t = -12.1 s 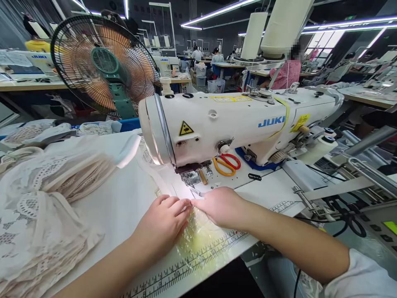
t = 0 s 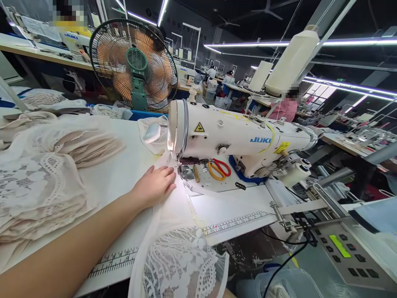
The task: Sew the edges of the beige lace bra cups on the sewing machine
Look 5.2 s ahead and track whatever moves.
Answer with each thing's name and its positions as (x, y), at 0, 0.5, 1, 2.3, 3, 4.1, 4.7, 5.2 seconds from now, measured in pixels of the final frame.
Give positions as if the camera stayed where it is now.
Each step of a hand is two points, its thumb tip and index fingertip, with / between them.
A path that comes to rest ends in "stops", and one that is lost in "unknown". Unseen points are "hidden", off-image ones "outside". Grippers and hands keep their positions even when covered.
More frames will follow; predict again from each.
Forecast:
beige lace bra piece: (177, 244) (169, 232) (167, 221) (157, 211) (148, 215) (145, 216) (151, 204) (147, 209)
left hand: (174, 184)/(175, 180) (176, 193)/(175, 194) (180, 197)/(181, 202) (179, 191)/(176, 179) (160, 196)/(173, 188) (174, 189)/(180, 191) (173, 176)/(174, 180) (166, 193)/(167, 193)

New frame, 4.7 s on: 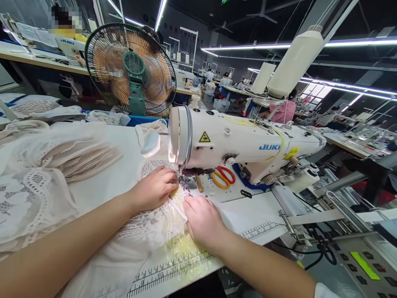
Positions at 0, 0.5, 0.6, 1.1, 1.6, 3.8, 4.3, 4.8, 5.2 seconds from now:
beige lace bra piece: (152, 219) (148, 229) (145, 228) (157, 227) (162, 223) (173, 200) (177, 198) (180, 196) (178, 190)
left hand: (175, 187)/(177, 191) (168, 207)/(169, 207) (168, 206)/(167, 209) (165, 192)/(168, 189) (165, 201)/(175, 191) (160, 193)/(163, 174) (162, 182)/(155, 174) (169, 176)/(163, 176) (177, 245)/(188, 219)
right hand: (189, 216)/(182, 208) (195, 215)/(186, 210) (198, 217)/(190, 206) (177, 232)/(177, 237) (189, 220)/(183, 211) (185, 211)/(183, 191) (193, 227)/(188, 209) (202, 237)/(195, 222) (205, 240)/(198, 233)

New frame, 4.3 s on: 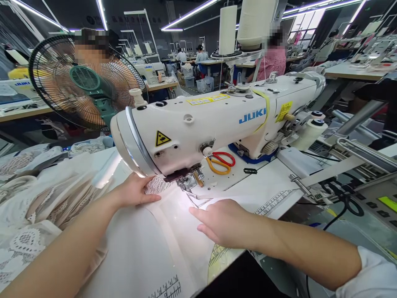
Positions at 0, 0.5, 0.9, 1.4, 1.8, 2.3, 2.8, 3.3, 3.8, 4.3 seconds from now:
beige lace bra piece: (174, 207) (174, 206) (170, 201) (168, 198) (168, 195) (164, 188) (160, 184) (132, 159) (129, 182) (129, 182)
beige lace bra piece: (37, 217) (37, 217) (37, 217) (37, 217) (37, 217) (37, 217) (37, 217) (37, 217) outside outside
left hand: (160, 193)/(151, 187) (161, 186)/(158, 187) (191, 249)/(196, 220) (187, 241)/(193, 219) (183, 233)/(193, 222) (176, 219)/(184, 210) (166, 205)/(179, 198) (163, 192)/(161, 180) (96, 236)/(105, 220) outside
right hand: (199, 229)/(192, 211) (212, 235)/(202, 221) (215, 237)/(208, 231) (211, 232)/(207, 228) (202, 223)/(198, 216) (202, 215)/(188, 202) (200, 222)/(183, 193) (199, 223)/(186, 204) (202, 223)/(196, 212) (205, 259)/(196, 248)

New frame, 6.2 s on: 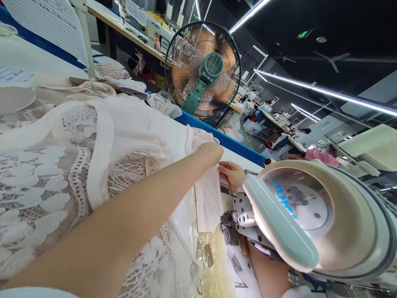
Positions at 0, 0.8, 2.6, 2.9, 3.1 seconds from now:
right hand: (215, 169)/(217, 166) (216, 159)/(216, 167) (211, 179)/(211, 170) unknown

